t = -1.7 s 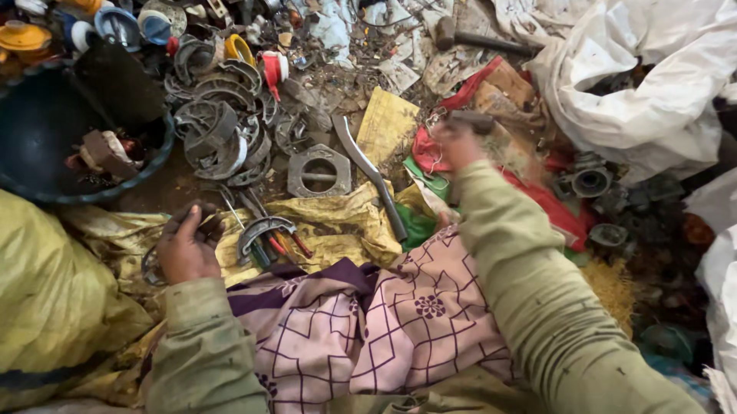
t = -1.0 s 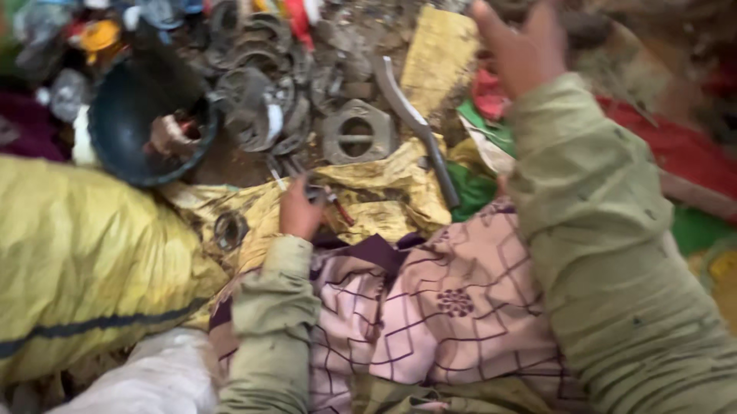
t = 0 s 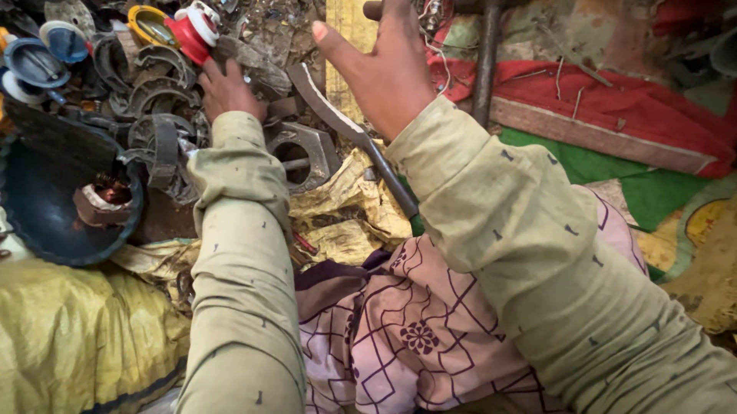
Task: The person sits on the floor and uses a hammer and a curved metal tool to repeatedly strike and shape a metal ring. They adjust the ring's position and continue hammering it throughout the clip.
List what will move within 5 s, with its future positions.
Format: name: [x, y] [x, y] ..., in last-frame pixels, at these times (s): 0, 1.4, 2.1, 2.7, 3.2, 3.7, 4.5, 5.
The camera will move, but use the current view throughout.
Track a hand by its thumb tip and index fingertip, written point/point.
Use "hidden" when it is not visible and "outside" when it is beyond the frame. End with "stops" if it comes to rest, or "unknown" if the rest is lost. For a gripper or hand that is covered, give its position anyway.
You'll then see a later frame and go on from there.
curved metal brake shoe: [262, 226] [262, 226] [262, 226] [262, 226] [269, 228] [263, 212] [316, 202] [312, 211]
left hand: [264, 105]/[232, 63] [261, 109]/[254, 96] [266, 83]/[253, 74] [267, 144]/[253, 135] [280, 234]/[256, 230] [274, 214]/[254, 195] [328, 199]/[311, 188] [303, 200]/[286, 183]
right hand: [321, 31]/outside [318, 47]/[365, 3] [316, 36]/[359, 5] [336, 27]/[349, 18] [389, 33]/[387, 37] [405, 16]/outside [337, 148]/[344, 157] [354, 114]/[342, 166]

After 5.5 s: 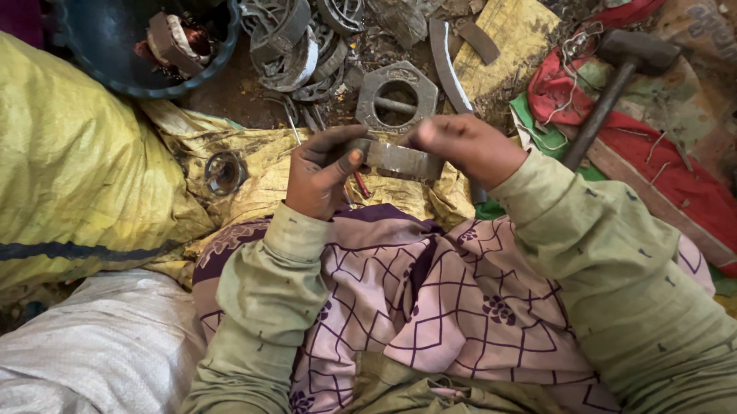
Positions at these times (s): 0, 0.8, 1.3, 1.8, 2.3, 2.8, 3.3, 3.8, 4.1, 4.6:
curved metal blade tool: [461, 101] [461, 101] [471, 106] [480, 90] [471, 64] [376, 119] [412, 131] [381, 120] [398, 110] [402, 124]
curved metal brake shoe: [398, 160] [400, 154] [354, 109] [381, 112] [375, 118] [370, 123] [369, 121] [377, 124] stops
left hand: [357, 153]/[359, 128] [371, 173]/[378, 143] [358, 136]/[350, 134] [383, 134]/[372, 121] [365, 140]/[362, 129] [357, 149]/[351, 140] [359, 147]/[356, 139] [369, 148]/[363, 142] [368, 145]/[364, 140] [371, 145]/[366, 137]
right hand: [423, 132]/[402, 147] [425, 149]/[406, 146] [470, 137]/[491, 134] [476, 134]/[503, 122] [461, 107]/[473, 113] [409, 163]/[431, 164] [420, 155]/[444, 164] [417, 165]/[445, 178] [432, 161]/[453, 168] [434, 152]/[463, 159]

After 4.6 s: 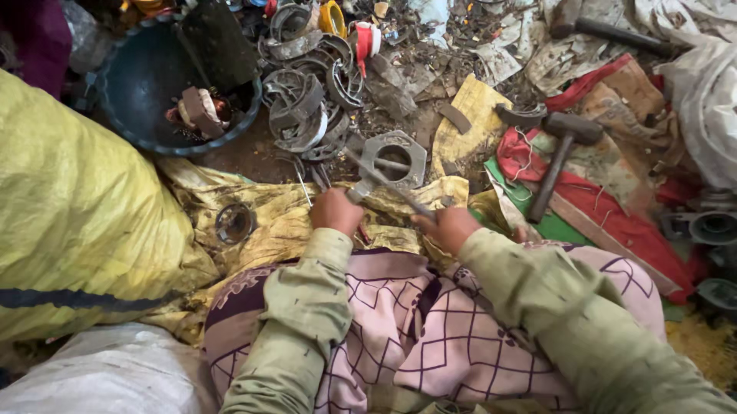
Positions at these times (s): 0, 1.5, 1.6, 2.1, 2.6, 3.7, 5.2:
curved metal blade tool: [389, 186] [438, 139] [434, 142] [438, 161] stops
curved metal brake shoe with dark lining: [521, 117] [521, 117] [521, 117] [522, 119] [530, 118] [399, 213] [390, 204]
left hand: [356, 205]/[351, 198] [269, 164]/[251, 147] [286, 198]/[277, 187] [319, 216]/[320, 214] [331, 214]/[331, 215] [395, 201]/[399, 196] [413, 230]/[423, 212]
right hand: [413, 211]/[438, 217] [435, 182]/[449, 190] [434, 187]/[446, 191] [510, 132]/[531, 109] [519, 137]/[529, 125] [450, 192]/[434, 185] [450, 192]/[438, 167]

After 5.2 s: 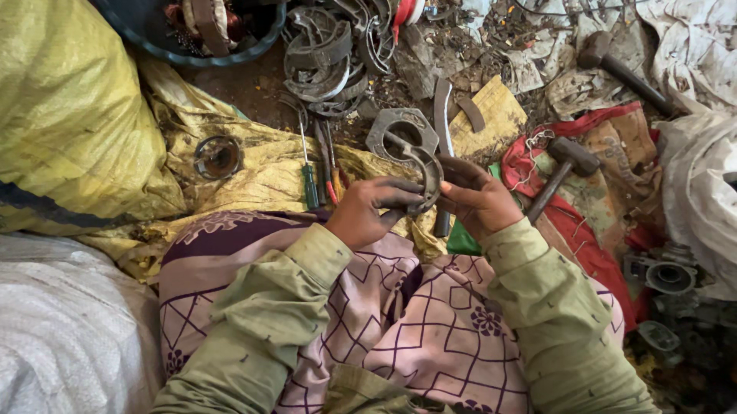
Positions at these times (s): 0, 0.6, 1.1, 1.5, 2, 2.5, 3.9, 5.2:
curved metal blade tool: [446, 147] [446, 147] [446, 147] [446, 147] [456, 159] [471, 140] hidden [430, 148]
curved metal brake shoe with dark lining: [427, 175] [417, 198] [409, 174] [414, 184] [408, 138] [424, 141] [417, 142] [403, 143]
left hand: [403, 214]/[419, 198] [390, 173]/[394, 173] [386, 173]/[391, 165] [387, 193]/[391, 170] [395, 155]/[395, 132] [397, 155]/[403, 140] [389, 154]/[394, 137] [381, 153]/[388, 139]
right hand: [448, 186]/[440, 159] [435, 207]/[426, 164] [425, 207]/[425, 182] [441, 195]/[441, 168] [442, 207]/[463, 201] [466, 182]/[476, 184] [474, 195]/[481, 198] [444, 193]/[453, 210]

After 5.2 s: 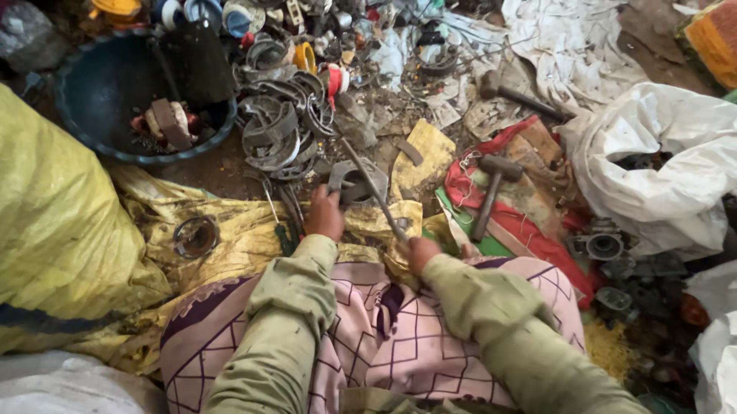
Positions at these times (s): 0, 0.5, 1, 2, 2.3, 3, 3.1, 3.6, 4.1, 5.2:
curved metal blade tool: [375, 191] [559, 83] [568, 70] [396, 155] [575, 74] [564, 70] [554, 70] [518, 69] [409, 108] [369, 185]
right hand: [399, 226]/[412, 240] [460, 176]/[453, 190] [516, 146]/[492, 163] [402, 215]/[407, 226] [531, 132]/[516, 139] [481, 140]/[485, 138] [422, 174]/[432, 170] [490, 144]/[461, 152] [411, 188]/[416, 206] [384, 230]/[401, 230]

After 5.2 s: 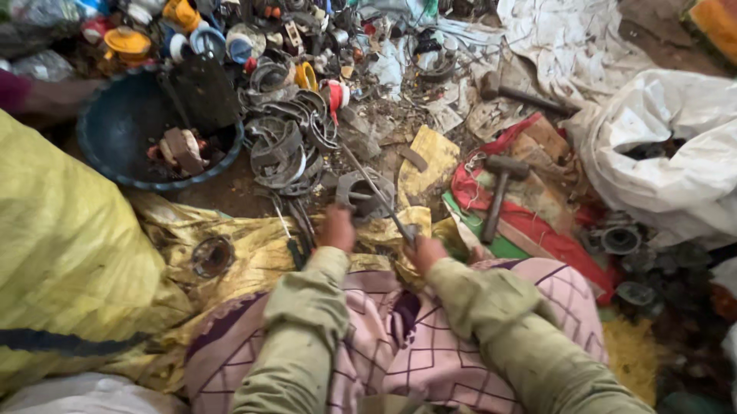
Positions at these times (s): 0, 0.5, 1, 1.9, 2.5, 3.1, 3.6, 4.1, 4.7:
curved metal blade tool: [378, 193] [555, 78] [459, 100] hidden hidden [553, 110] [642, 84] [454, 136] [398, 209]
curved metal brake shoe with dark lining: [367, 205] [364, 198] [368, 202] [372, 201] [369, 203] [369, 203] [367, 202] [365, 196] [316, 196]
left hand: [355, 212]/[352, 203] [356, 223]/[349, 203] [350, 221]/[351, 202] [350, 217]/[354, 201] [351, 221]/[352, 202] [349, 223]/[351, 206] [358, 221]/[352, 203] [349, 216]/[348, 201] [325, 203]/[311, 195]
right hand: [396, 237]/[413, 236] [475, 155]/[466, 174] [450, 171]/[453, 177] [445, 202]/[441, 200] [430, 215]/[435, 226] [468, 176]/[461, 183] [598, 151]/[552, 150] [450, 196]/[448, 211] [394, 240]/[395, 249]

